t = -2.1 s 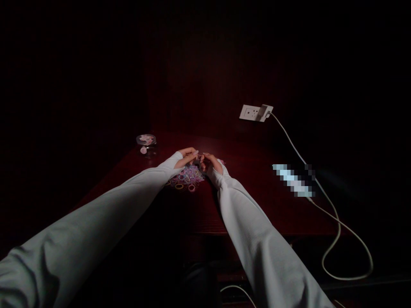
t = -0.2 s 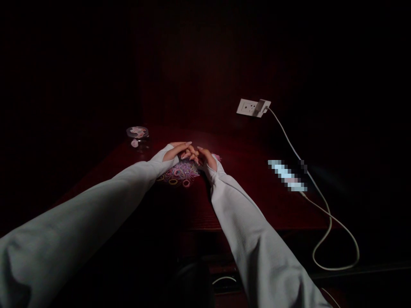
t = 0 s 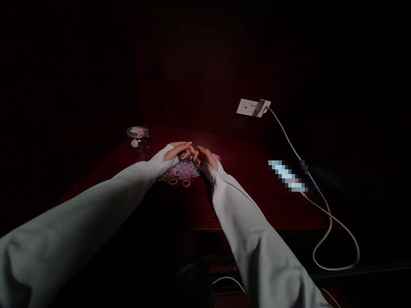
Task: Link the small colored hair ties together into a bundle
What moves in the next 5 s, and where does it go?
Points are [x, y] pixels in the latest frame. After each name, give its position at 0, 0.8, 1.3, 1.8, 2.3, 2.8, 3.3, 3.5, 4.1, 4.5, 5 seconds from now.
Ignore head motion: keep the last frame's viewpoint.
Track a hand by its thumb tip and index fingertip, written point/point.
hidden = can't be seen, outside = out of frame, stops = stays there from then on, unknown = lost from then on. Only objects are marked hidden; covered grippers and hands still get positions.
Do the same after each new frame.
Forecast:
left hand: [192, 143]/[191, 156] [196, 145]/[186, 157] [195, 144]/[189, 157] [193, 143]/[187, 160] [189, 144]/[187, 161] [195, 143]/[186, 161] [192, 142]/[179, 157] [195, 146]/[182, 159] [195, 148]/[185, 160] [193, 147]/[182, 159] [192, 151]/[185, 162]
right hand: [195, 143]/[195, 158] [200, 141]/[197, 159] [205, 139]/[199, 158] [200, 140]/[198, 162] [196, 142]/[194, 163] [194, 144]/[190, 164] [203, 141]/[199, 159] [208, 139]/[202, 158] [212, 139]/[205, 159] [212, 140]/[205, 158] [214, 139]/[208, 157]

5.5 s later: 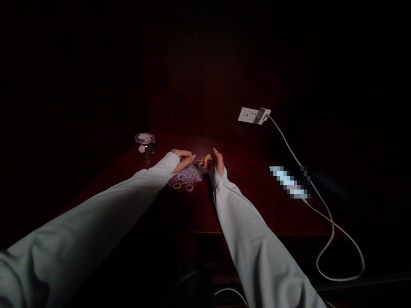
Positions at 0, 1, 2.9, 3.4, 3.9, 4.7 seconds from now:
small linked hair ties: [198, 162] [197, 162] [197, 157] [203, 156] [220, 158] [219, 159]
left hand: [195, 156]/[188, 166] [197, 153]/[190, 165] [197, 156]/[194, 160] [193, 153]/[194, 155] [185, 151]/[184, 155] [184, 155]/[182, 157]
right hand: [213, 145]/[206, 164] [204, 148]/[200, 169] [199, 156]/[198, 162] [202, 152]/[199, 159] [223, 152]/[222, 159] [220, 157]/[219, 158]

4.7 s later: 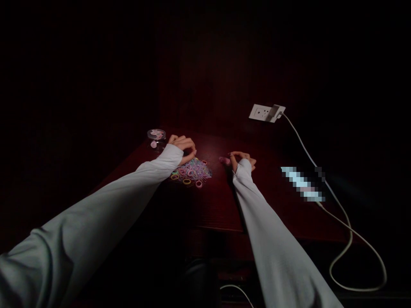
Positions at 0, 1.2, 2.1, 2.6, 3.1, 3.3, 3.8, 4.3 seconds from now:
left hand: [195, 151]/[193, 154] [183, 136]/[185, 144] [193, 173]/[199, 161] [196, 162]/[197, 160] [198, 163]/[200, 159] [200, 168]/[197, 164] [204, 172]/[210, 156] [203, 170]/[210, 162]
right hand: [230, 155]/[228, 156] [199, 177]/[199, 160] [202, 165]/[205, 162] [204, 161]/[207, 160] [206, 161]/[208, 159] [208, 161]/[210, 158] [203, 163]/[207, 159] [207, 160]/[205, 156]

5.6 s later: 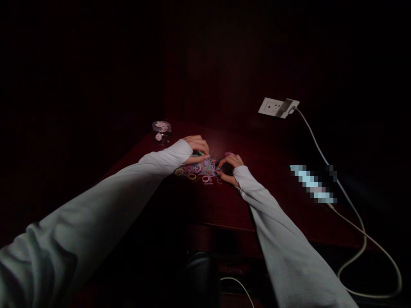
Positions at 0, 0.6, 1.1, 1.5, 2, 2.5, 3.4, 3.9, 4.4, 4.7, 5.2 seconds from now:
small pastel hair tie: hidden hidden [216, 165] [222, 152] [211, 158] stops
left hand: [209, 156]/[207, 159] [209, 157]/[206, 160] [209, 157]/[210, 158] [209, 153]/[213, 152] [210, 153]/[210, 151] [213, 155]/[205, 159] [213, 153]/[207, 158] [212, 153]/[206, 158] [209, 153]/[203, 155] [209, 152]/[203, 154] [211, 154]/[206, 157]
right hand: [217, 171]/[218, 169] [212, 170]/[215, 171] [211, 165]/[217, 167] [223, 152]/[225, 159] [210, 159]/[212, 163] [211, 157]/[211, 161] stops

